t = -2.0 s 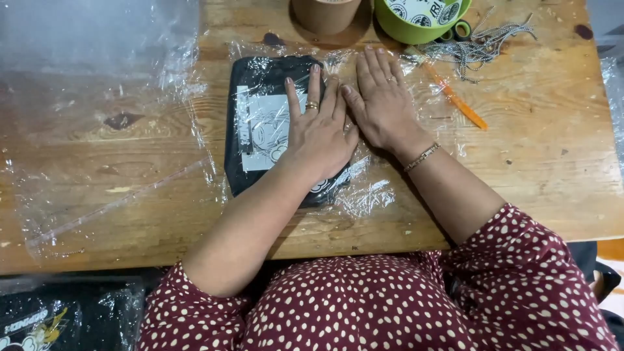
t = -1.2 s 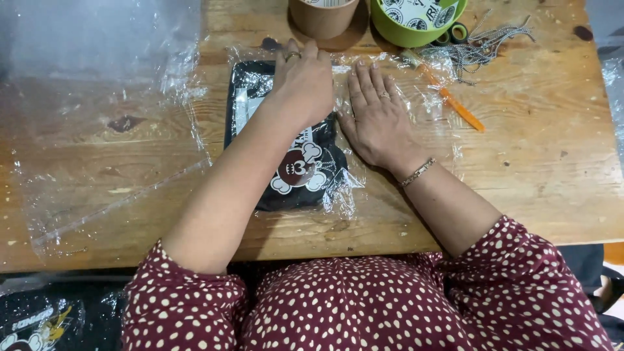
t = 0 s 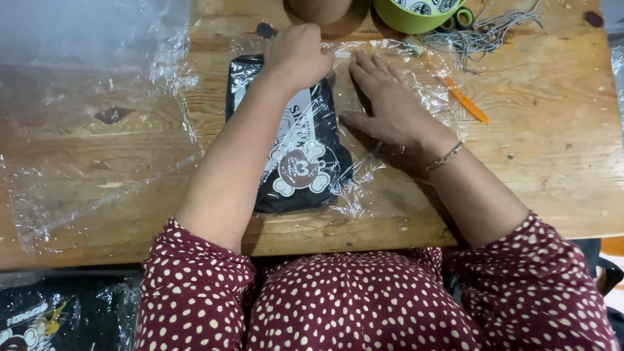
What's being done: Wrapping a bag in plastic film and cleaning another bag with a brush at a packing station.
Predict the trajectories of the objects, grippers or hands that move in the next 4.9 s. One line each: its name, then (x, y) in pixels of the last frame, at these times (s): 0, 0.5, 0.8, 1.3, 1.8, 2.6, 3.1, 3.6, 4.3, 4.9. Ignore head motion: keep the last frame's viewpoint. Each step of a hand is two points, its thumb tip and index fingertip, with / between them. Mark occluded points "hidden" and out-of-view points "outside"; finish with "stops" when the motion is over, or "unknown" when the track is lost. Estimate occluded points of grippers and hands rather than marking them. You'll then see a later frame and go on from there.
black Shanks pouch in clear plastic sleeve: (288, 135) (287, 141) (286, 139) (311, 132) (352, 120) (350, 109) (368, 112) (363, 114) (357, 116) (367, 123)
left hand: (333, 53)/(315, 53) (322, 52)/(305, 59) (311, 33)/(299, 44) unknown
right hand: (337, 115)/(349, 61) (326, 173)/(340, 121) (395, 149)/(396, 134) (454, 152)/(430, 108) (490, 91)/(478, 87) (515, 67)/(493, 71) (545, 54)/(529, 61) (528, 55)/(525, 53) (503, 60)/(590, 23) (433, 146)/(438, 40)

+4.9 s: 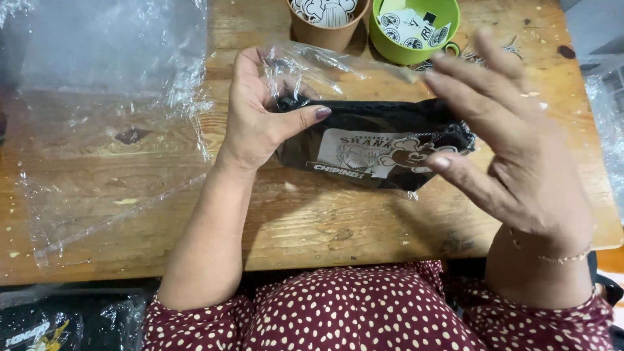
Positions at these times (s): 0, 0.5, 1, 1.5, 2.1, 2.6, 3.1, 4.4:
black Shanks pouch in clear plastic sleeve: (371, 144) (367, 154) (368, 158) (365, 158) (342, 135) (346, 134) (333, 135) (339, 144)
left hand: (324, 112)/(278, 55) (329, 137)/(316, 67) (298, 164)/(278, 104) (301, 129)/(305, 102) (289, 91)/(242, 79) (294, 125)/(257, 89) (292, 132)/(254, 88) (353, 189)/(326, 95)
right hand: (431, 163)/(431, 75) (422, 172)/(433, 146) (438, 177)/(415, 142) (448, 150)/(425, 123) (405, 135)/(409, 96) (401, 123)/(403, 108) (367, 176)/(378, 123) (373, 198)/(398, 149)

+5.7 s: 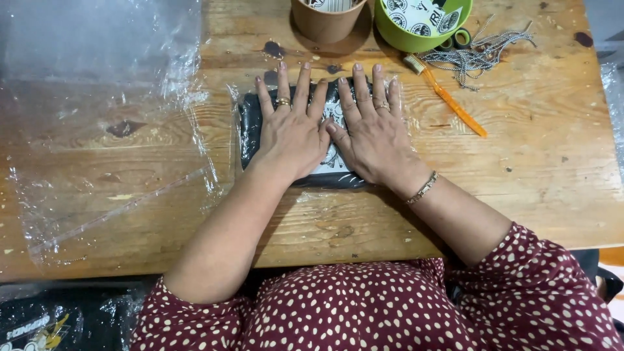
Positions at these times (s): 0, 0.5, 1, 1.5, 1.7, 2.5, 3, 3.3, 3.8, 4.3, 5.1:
left hand: (329, 121)/(326, 78) (328, 123)/(323, 86) (329, 120)/(323, 86) (320, 106)/(304, 74) (312, 97)/(276, 62) (313, 98)/(276, 71) (313, 98)/(276, 70) (314, 93)/(277, 69) (333, 104)/(309, 68) (331, 101)/(307, 66) (252, 80)/(238, 91)
right hand: (327, 124)/(340, 81) (326, 125)/(340, 85) (327, 126)/(341, 85) (326, 128)/(342, 81) (327, 130)/(342, 78) (324, 132)/(343, 79) (324, 132)/(343, 79) (328, 129)/(346, 78) (329, 137)/(345, 85) (328, 137)/(344, 84) (374, 93)/(398, 54)

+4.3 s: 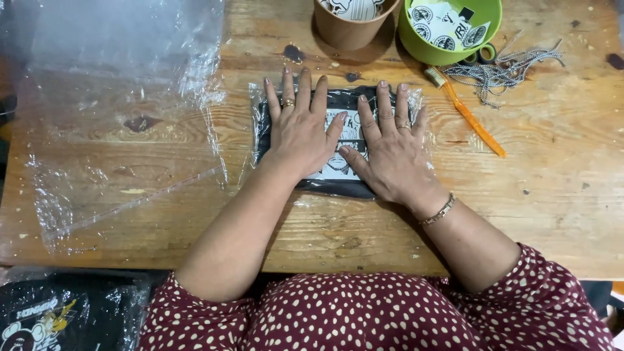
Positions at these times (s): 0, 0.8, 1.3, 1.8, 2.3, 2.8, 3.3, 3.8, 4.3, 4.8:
left hand: (346, 111)/(324, 74) (268, 85)/(254, 94) (255, 82)/(247, 72) (252, 79)/(251, 62) (328, 89)/(309, 64) (345, 107)/(323, 73) (349, 120)/(320, 80) (356, 126)/(353, 85) (356, 121)/(345, 78) (342, 111)/(324, 72)
right hand: (340, 148)/(361, 95) (390, 106)/(418, 69) (385, 109)/(400, 84) (382, 109)/(399, 84) (364, 129)/(388, 80) (350, 146)/(373, 93) (355, 144)/(372, 95) (345, 158)/(358, 111) (344, 165)/(356, 114) (376, 137)/(413, 92)

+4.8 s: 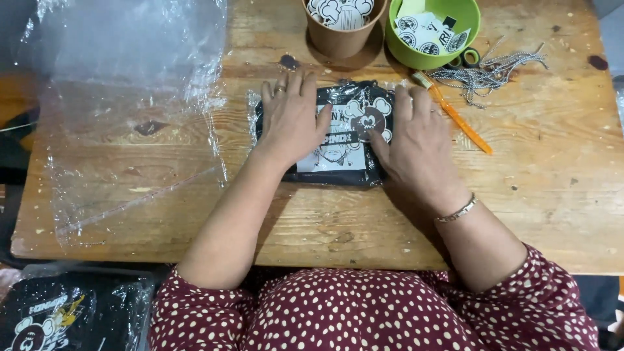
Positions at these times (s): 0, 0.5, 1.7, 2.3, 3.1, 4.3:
black Shanks pouch in clear plastic sleeve: (331, 135) (328, 153) hidden outside outside outside
left hand: (333, 111)/(316, 75) (317, 129)/(301, 121) unknown
right hand: (366, 135)/(399, 91) (374, 143)/(393, 91) (241, 224)/(230, 207) (172, 220)/(172, 207) (69, 344)/(62, 314) (98, 344)/(80, 282)

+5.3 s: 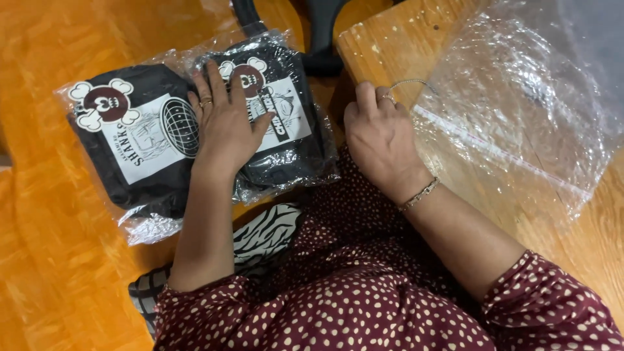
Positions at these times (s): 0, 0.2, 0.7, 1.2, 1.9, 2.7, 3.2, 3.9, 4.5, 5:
black Shanks pouch in clear plastic sleeve: (268, 115) (271, 114) (290, 116) (331, 133) hidden hidden hidden hidden hidden hidden
small metal ball chain: (405, 82) (406, 80) (421, 122) (562, 256) outside hidden hidden hidden hidden hidden
left hand: (272, 111)/(233, 71) (274, 118)/(235, 71) (319, 127)/(294, 77) (494, 194)/(508, 154) (607, 325)/outside outside outside outside outside outside
right hand: (360, 110)/(361, 123) (370, 111)/(367, 119) (387, 149)/(381, 150) (545, 297)/(532, 283) outside outside outside outside outside outside

